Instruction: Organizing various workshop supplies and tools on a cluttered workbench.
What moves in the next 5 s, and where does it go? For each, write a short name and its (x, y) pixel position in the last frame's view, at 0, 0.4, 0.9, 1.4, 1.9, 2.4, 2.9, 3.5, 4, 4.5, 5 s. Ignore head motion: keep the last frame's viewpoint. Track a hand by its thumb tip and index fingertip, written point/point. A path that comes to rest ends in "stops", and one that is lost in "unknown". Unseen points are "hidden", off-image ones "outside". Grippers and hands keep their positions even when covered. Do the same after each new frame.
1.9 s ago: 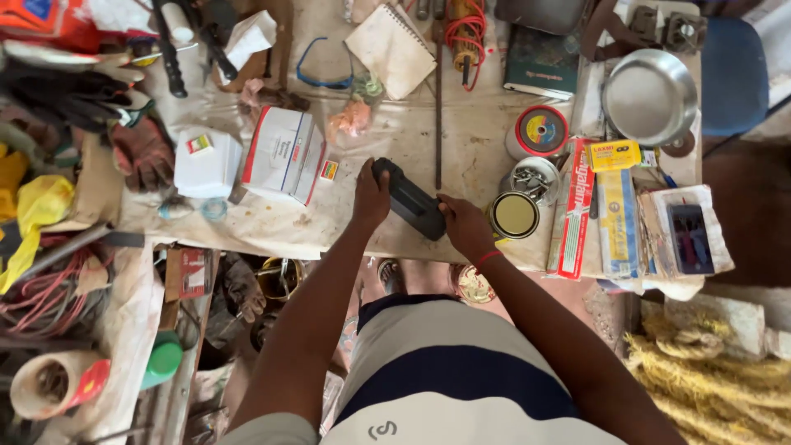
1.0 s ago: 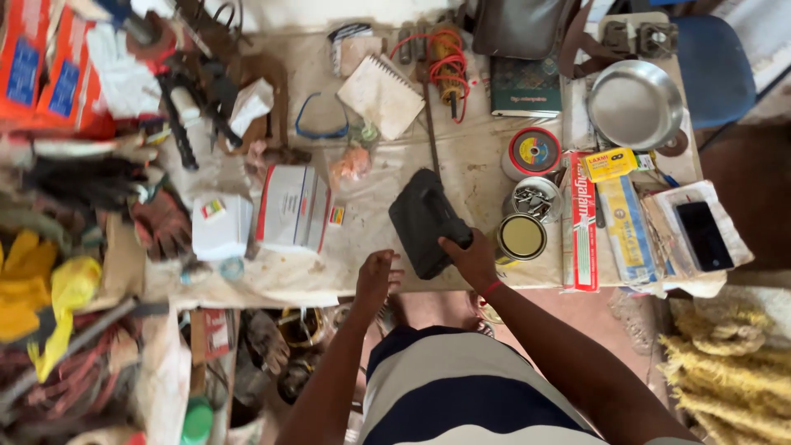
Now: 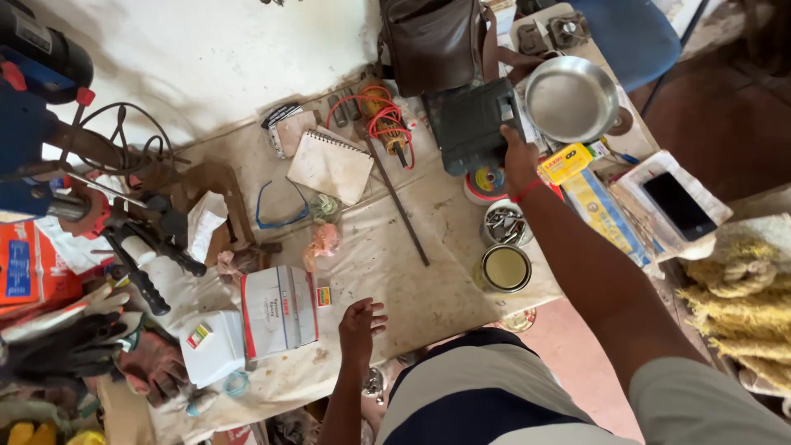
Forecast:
black plastic tool case: (478, 126) (463, 110) (468, 121) stops
white and red cardboard box: (279, 310) (279, 310) (279, 310) (279, 310) (271, 302) (276, 310) (327, 289) (433, 194) (440, 194) (440, 185) (440, 185)
left hand: (368, 308)/(372, 302) (375, 318)/(376, 312) (384, 304)/(382, 298) (359, 309)/(353, 302) (303, 311)/(247, 303) (300, 315)/(233, 304) (345, 296)/(272, 271) (458, 199)/(397, 178) (439, 205)/(397, 201) (358, 307)/(342, 308) (334, 309)/(312, 307)
right hand: (504, 126)/(501, 135) (496, 106)/(493, 118) (509, 155)/(512, 156) (489, 194)/(483, 190) (418, 296)/(413, 291) (446, 310)/(441, 304) (437, 314)/(431, 306) (512, 270)/(510, 247) (512, 251)/(511, 234) (405, 286)/(399, 276) (385, 285)/(388, 276)

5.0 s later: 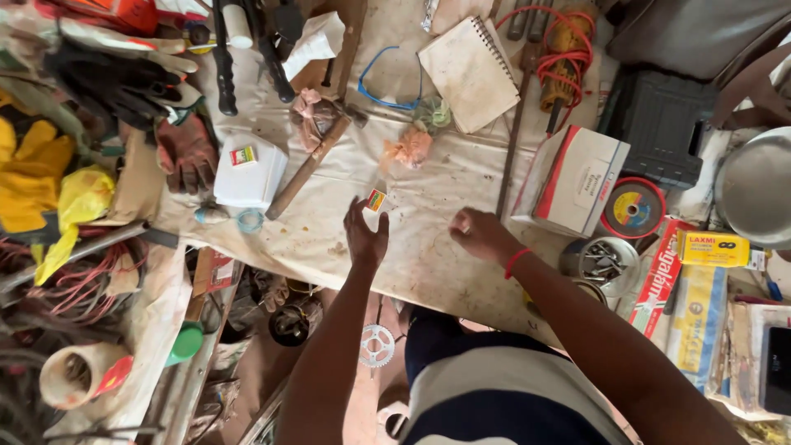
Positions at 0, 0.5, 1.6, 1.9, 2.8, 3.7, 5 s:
small orange plastic bag: (409, 147) (407, 150) (366, 32) (368, 45) stops
small green plastic bag: (433, 114) (433, 114) (433, 114) (433, 114) (412, 23) (391, 12) (391, 12)
spiral notebook: (468, 74) (468, 74) (468, 74) (468, 74) (468, 74) (464, 78) (470, 4)
right hand: (450, 232)/(457, 226) (418, 174)/(426, 146) (370, 33)/(380, 12) (413, 80)/(418, 64) (410, 8)/outside (475, 86)/(515, 61) (485, 11)/(502, 11)

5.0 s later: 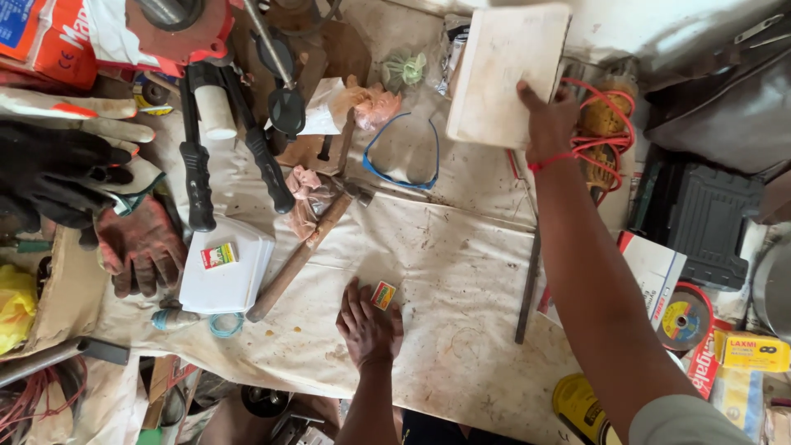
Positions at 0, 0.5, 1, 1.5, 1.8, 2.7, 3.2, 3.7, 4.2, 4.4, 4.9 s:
spiral notebook: (508, 77) (467, 87) stops
wooden-handled hammer: (303, 252) (303, 252) (303, 252) (303, 252) (309, 253) (501, 272) (503, 274) stops
left hand: (395, 304)/(364, 286) (394, 304)/(364, 286) (391, 308)/(361, 284) (395, 309)/(372, 284) (389, 307)/(360, 284) (393, 308)/(365, 291) (385, 318)/(361, 296) (384, 333)/(365, 300) (368, 297)/(401, 289) (312, 315)/(307, 289) (252, 307)/(162, 268)
right hand: (521, 83)/(537, 80) (504, 135)/(519, 118) (361, 288)/(353, 274) (273, 297)/(274, 260) (269, 296)/(286, 278) (474, 314)/(489, 294) (491, 323)/(498, 305) (425, 367)/(417, 355) (364, 370)/(365, 303) (358, 349)/(355, 319) (361, 368)/(354, 353)

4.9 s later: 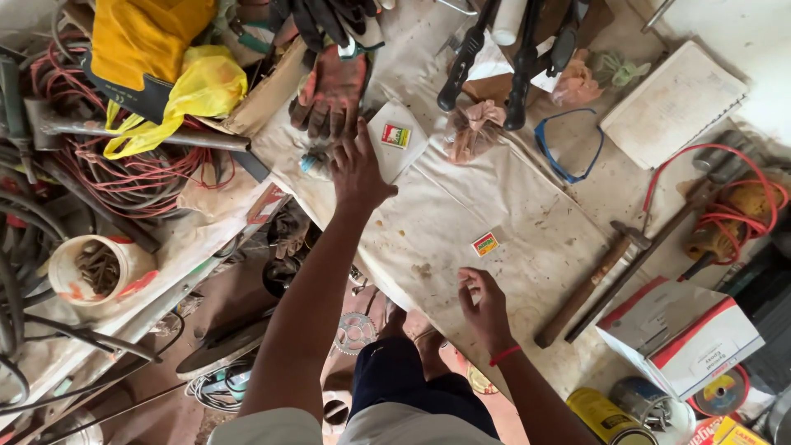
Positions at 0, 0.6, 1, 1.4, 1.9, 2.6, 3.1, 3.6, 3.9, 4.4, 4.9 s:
white plastic container: (392, 145) (390, 148) (387, 151) (386, 155) (389, 186) (579, 238) (587, 234) stops
red, white and green matchbox: (395, 135) (395, 135) (387, 142) (387, 141) (395, 171) (592, 226) (607, 226) stops
small blue wire coil: (367, 202) (367, 202) (367, 202) (367, 202) (367, 202) (367, 202) (367, 202) (367, 202) (358, 221) (350, 212) (367, 196)
left hand: (396, 190)/(357, 118) (395, 196)/(354, 124) (403, 195)/(348, 135) (364, 134)/(367, 138) (378, 169)/(385, 160) (571, 214)/(577, 208) (543, 227)/(537, 212) (426, 224)/(421, 201) (364, 230)/(346, 206) (340, 223)/(330, 211) (393, 345)/(392, 332)
right hand: (462, 285)/(463, 270) (448, 277)/(449, 262) (435, 253)/(436, 239) (409, 203)/(419, 181) (389, 232)/(421, 197) (571, 261)/(598, 251) (566, 288)/(592, 278) (473, 271)/(484, 242) (471, 307)/(470, 283) (476, 343)/(470, 327) (493, 396)/(484, 377)

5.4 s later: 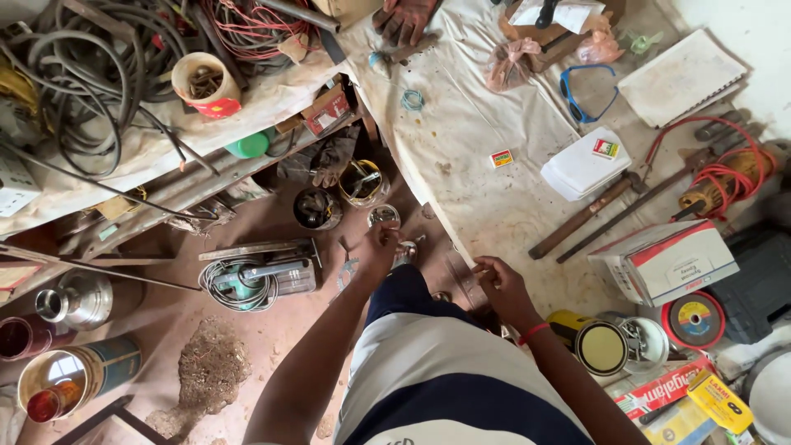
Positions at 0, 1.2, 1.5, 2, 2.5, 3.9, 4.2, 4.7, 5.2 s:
orange and yellow matchbox: (501, 158) (501, 158) (501, 158) (501, 158) (501, 158) (600, 134) (594, 120) stops
red, white and green matchbox: (606, 148) (606, 148) (606, 148) (606, 148) (606, 148) (606, 148) (606, 148) (608, 151) (614, 167)
left hand: (395, 235)/(397, 226) (392, 199)/(398, 194) (385, 195)/(390, 191) (361, 184)/(367, 180) (317, 197)/(322, 192) (346, 172)/(351, 168) (355, 168)/(360, 165) (345, 183)/(351, 178) (348, 183)/(353, 178)
right hand: (483, 277)/(477, 261) (468, 245)/(467, 231) (469, 230)/(470, 216) (443, 209)/(444, 199) (478, 179)/(501, 169) (572, 168)/(612, 164) (570, 176)/(617, 169) (588, 152)/(630, 158) (599, 172)/(632, 168)

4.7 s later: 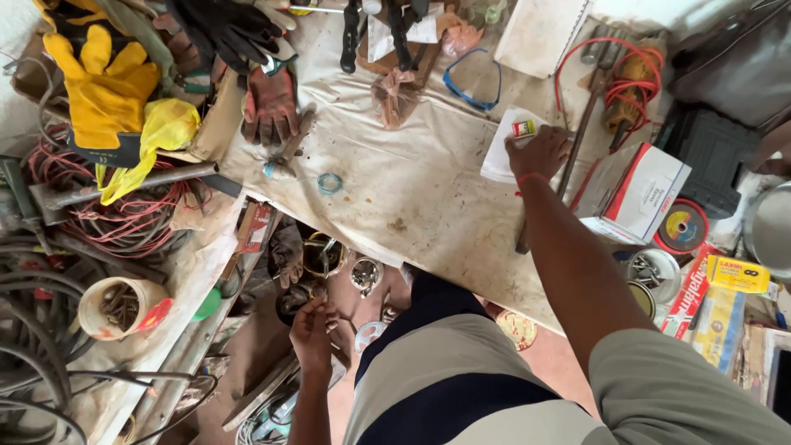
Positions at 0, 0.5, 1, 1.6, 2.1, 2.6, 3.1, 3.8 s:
red, white and green matchbox: (524, 127) (540, 145) (530, 134) stops
left hand: (321, 309)/(323, 299) (323, 305)/(324, 296) (327, 295)/(329, 286) (323, 305)/(324, 298) (293, 352)/(292, 344) (295, 380)/(293, 373) (293, 370)/(292, 363) (296, 370)/(293, 362)
right hand: (508, 138)/(546, 124) (531, 156)/(556, 139) (520, 149)/(544, 137) (392, 253)/(390, 251) (338, 185)/(340, 172) (314, 136)/(301, 117) (312, 124)/(303, 108) (329, 190)/(317, 170)

